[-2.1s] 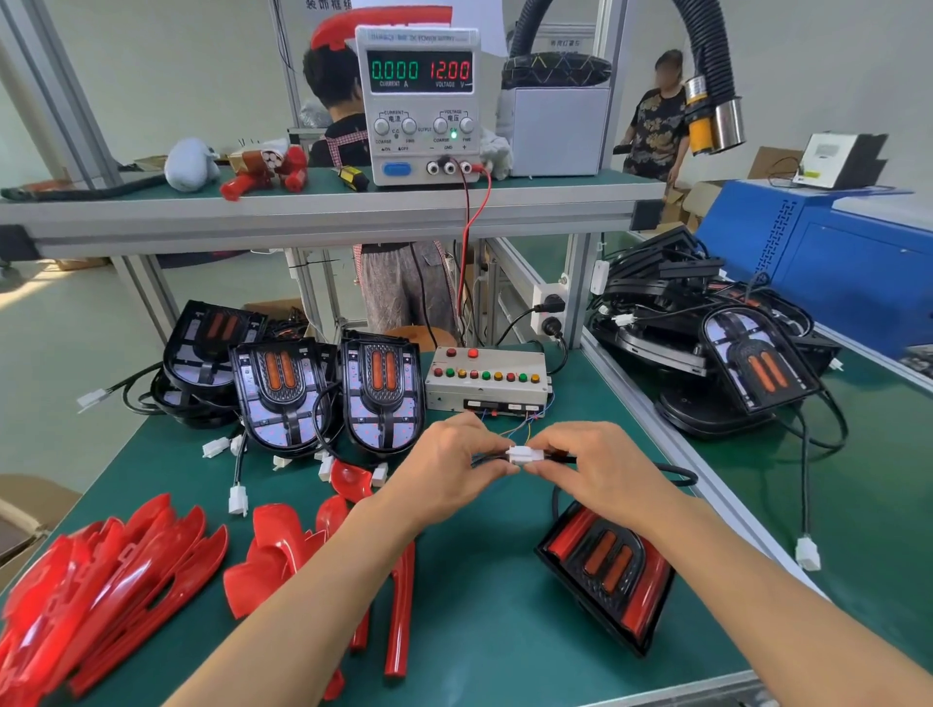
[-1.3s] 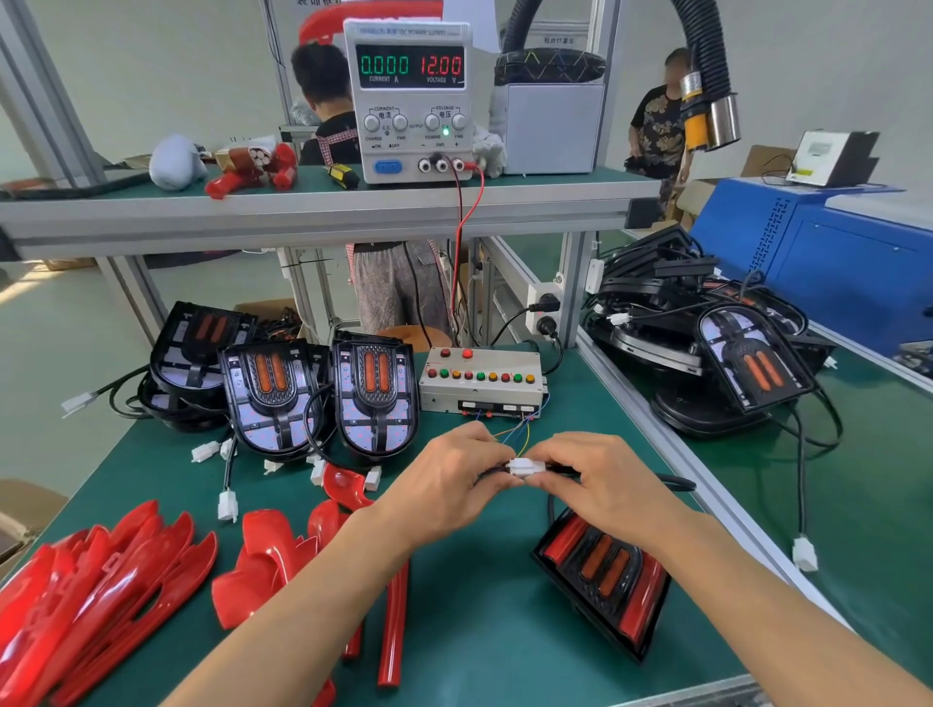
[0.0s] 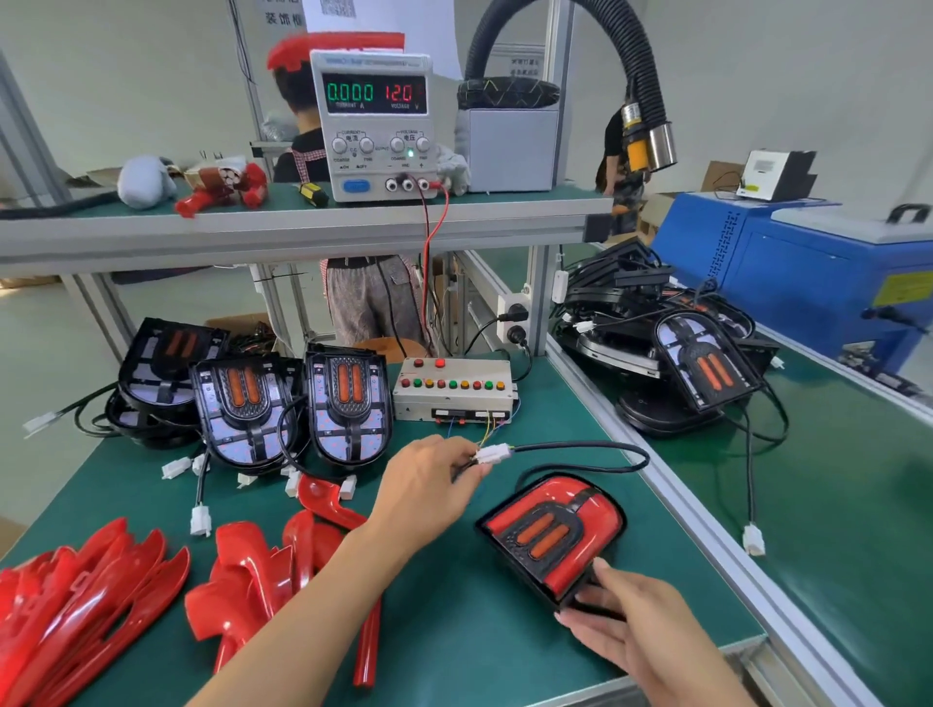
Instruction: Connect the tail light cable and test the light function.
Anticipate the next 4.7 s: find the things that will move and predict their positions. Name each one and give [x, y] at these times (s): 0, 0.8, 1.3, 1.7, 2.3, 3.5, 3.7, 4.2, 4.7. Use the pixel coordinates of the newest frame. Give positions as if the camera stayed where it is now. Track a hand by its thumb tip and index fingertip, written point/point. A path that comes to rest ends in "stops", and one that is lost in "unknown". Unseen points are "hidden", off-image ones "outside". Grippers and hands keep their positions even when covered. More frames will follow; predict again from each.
red tail light with black cable: [551, 532] [562, 430] [567, 432] [572, 432] [537, 443] [528, 442] stops
white test connector with colored wires: [484, 456] [502, 491] [504, 477] [509, 500] [487, 481] stops
left hand: [484, 460]/[480, 447] [501, 497]/[496, 487] [500, 443]/[482, 482] [507, 464]/[480, 494] [480, 448]/[452, 479] [441, 411]/[417, 381] [440, 413]/[419, 382] [437, 415]/[421, 386] [441, 416]/[421, 376]
right hand: [588, 566]/[574, 589] [593, 452]/[586, 433] [600, 461]/[591, 441] [601, 461]/[590, 446] [564, 463]/[574, 430] [571, 455]/[573, 426] [570, 455]/[571, 428] [566, 456]/[569, 430] [566, 463]/[566, 431]

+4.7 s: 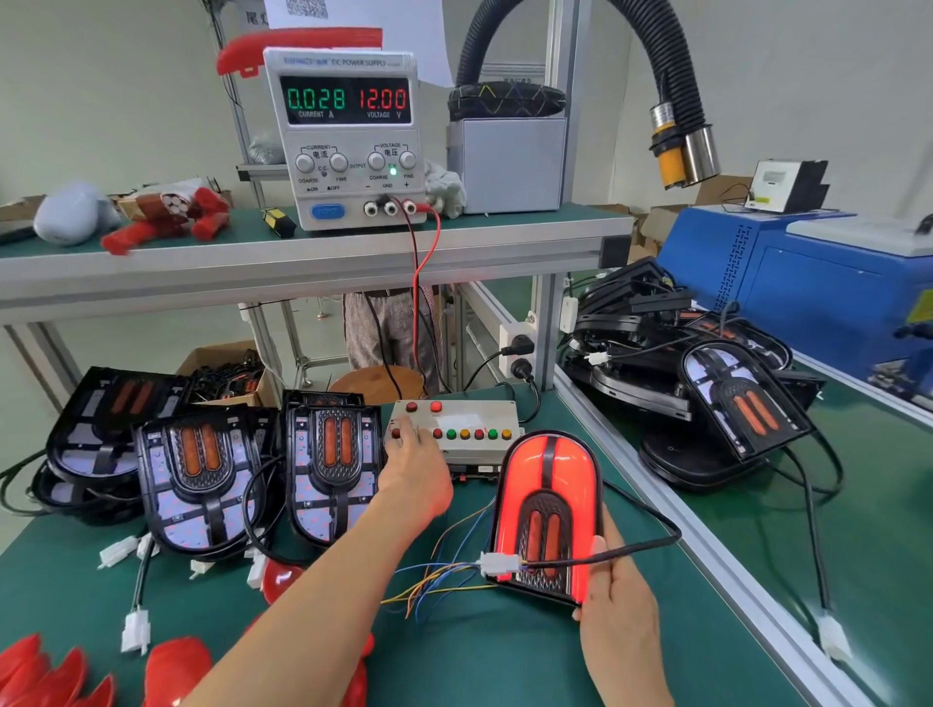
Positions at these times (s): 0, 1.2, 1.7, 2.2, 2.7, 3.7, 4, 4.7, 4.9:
red tail light with black cable: [547, 520] [547, 518] [548, 516] [548, 516] [548, 518] [548, 542] [551, 546] [545, 531] [548, 529]
white test connector with colored wires: [490, 564] [490, 564] [490, 564] [490, 564] [490, 564] [502, 563] [511, 569] [517, 608] [521, 617]
left hand: [438, 475]/[414, 426] [464, 478]/[453, 432] [482, 477]/[493, 429] [469, 474]/[494, 428] [465, 473]/[491, 425] [489, 573]/[497, 549] [497, 572]/[504, 549] [510, 621]/[496, 609] [519, 624]/[501, 613]
right hand: [594, 542]/[591, 498] [595, 540]/[593, 497] [599, 541]/[594, 498] [599, 541]/[597, 498] [596, 543]/[595, 500] [607, 544]/[584, 546] [615, 625]/[618, 637] [513, 638]/[548, 627] [503, 634]/[540, 630]

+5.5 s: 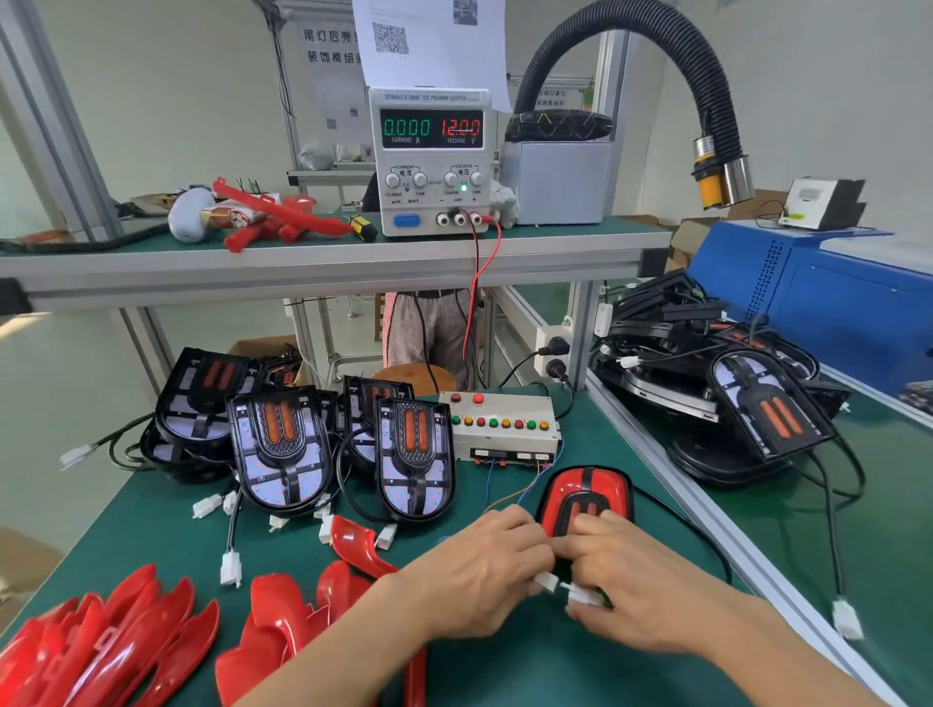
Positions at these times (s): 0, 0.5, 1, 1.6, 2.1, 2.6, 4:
red tail light with black cable: [586, 503] [583, 515] [597, 516] [696, 452] [869, 443] [737, 519] outside
white test connector with colored wires: [547, 582] [536, 589] [526, 596] stops
left hand: [547, 576]/[535, 571] [543, 587]/[512, 583] [569, 507]/[541, 517] [567, 491]/[584, 523] [678, 613]/[690, 660] [612, 503]/[641, 531] [869, 553]/[880, 565]
right hand: [557, 600]/[591, 603] [578, 664]/[610, 652] [644, 513]/[640, 546] [753, 507]/[737, 511] [921, 548]/[897, 525] [852, 600]/[807, 543] outside

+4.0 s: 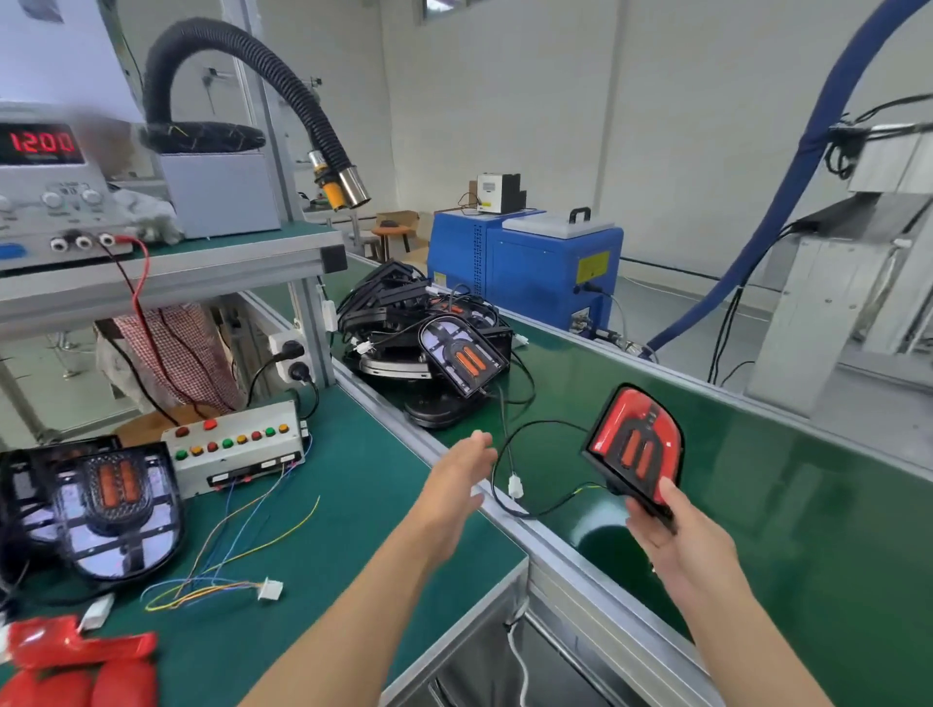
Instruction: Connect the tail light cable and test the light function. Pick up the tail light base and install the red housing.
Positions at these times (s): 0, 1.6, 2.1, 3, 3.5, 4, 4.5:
black and white tail light base: [120, 513] [120, 513] [120, 513] [126, 476] [102, 388] [128, 492] [192, 577]
left hand: [480, 436]/[497, 441] [235, 518]/[272, 525] [24, 543]/outside [58, 492]/[46, 478] [8, 403]/[82, 393] [59, 469]/[133, 477] [165, 487]/[185, 511]
right hand: [653, 483]/[642, 485] [503, 504]/[521, 490] [206, 508]/[202, 504] [179, 476]/[156, 475] [162, 409]/[145, 395] [171, 508]/[197, 510] [117, 542]/[91, 509]

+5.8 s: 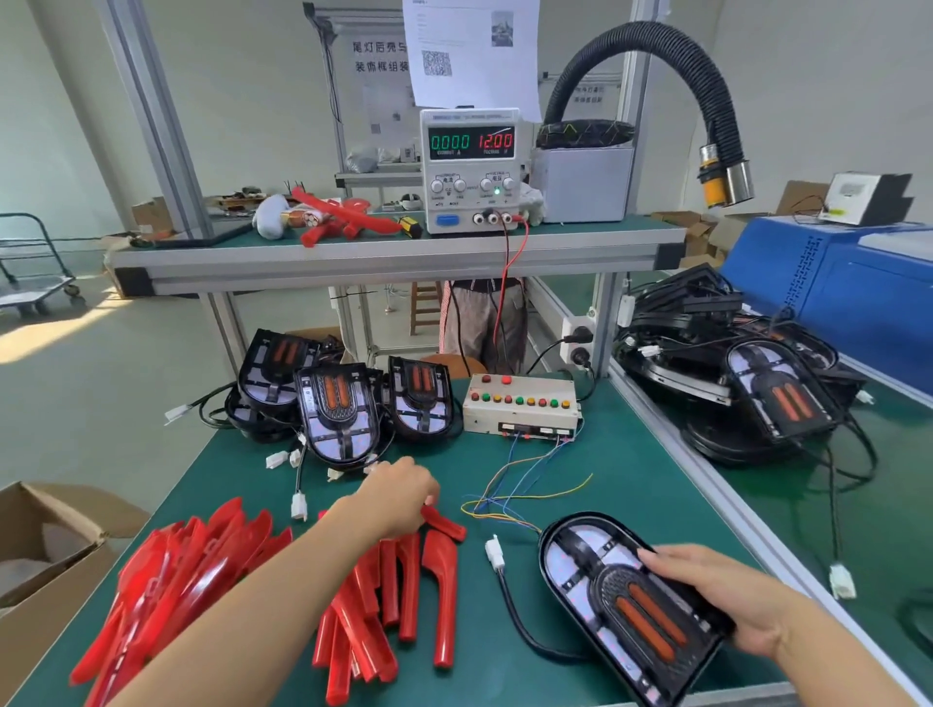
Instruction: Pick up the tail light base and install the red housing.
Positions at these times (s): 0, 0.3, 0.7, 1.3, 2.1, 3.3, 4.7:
black and white tail light base: [631, 605] [620, 604] [618, 607] [597, 604] [601, 609] [592, 604] [586, 592]
curved red housing piece: [436, 519] [440, 509] [426, 482] [602, 545] [622, 557] [581, 542] [570, 530]
left hand: [413, 505]/[428, 501] [423, 509]/[431, 496] [415, 475]/[419, 471] [593, 520]/[588, 529] [614, 532]/[605, 533] [514, 488]/[515, 498] [540, 513]/[556, 513]
right hand: [634, 565]/[618, 587] [617, 553]/[607, 583] [616, 553]/[605, 582] [594, 497]/[577, 551] [600, 575]/[578, 556] [603, 575]/[565, 531] [592, 530]/[570, 501]

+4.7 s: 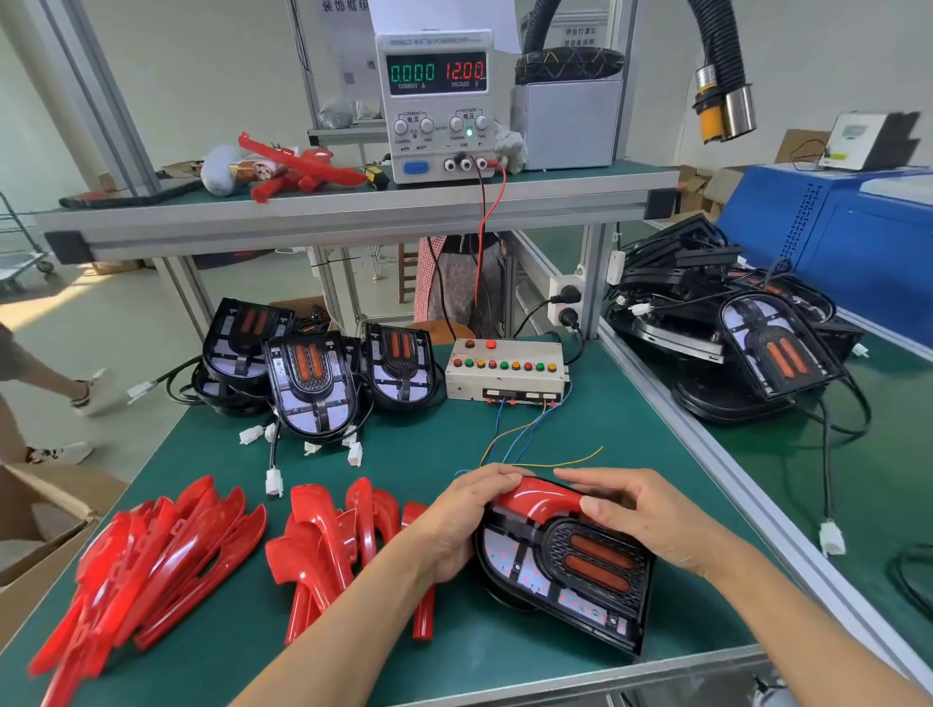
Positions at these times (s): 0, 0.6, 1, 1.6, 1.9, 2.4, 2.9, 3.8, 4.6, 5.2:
black and white tail light base: [569, 561] [569, 558] [569, 558] [567, 558] [568, 558] [564, 559] [563, 555] [575, 544] stops
left hand: [522, 481]/[539, 481] [538, 506]/[541, 470] [536, 498]/[538, 470] [500, 437]/[540, 465] [490, 434]/[540, 469] [537, 487]/[534, 480] [530, 491]/[527, 481] [536, 503]/[547, 479] [538, 502]/[547, 478] [535, 495]/[542, 475]
right hand: [575, 498]/[552, 469] [580, 519]/[561, 485] [582, 507]/[563, 479] [583, 518]/[562, 486] [578, 517]/[561, 487] [573, 520]/[555, 490] [613, 487]/[584, 477] [635, 495]/[608, 496] [634, 487]/[606, 489] [633, 483]/[599, 494]

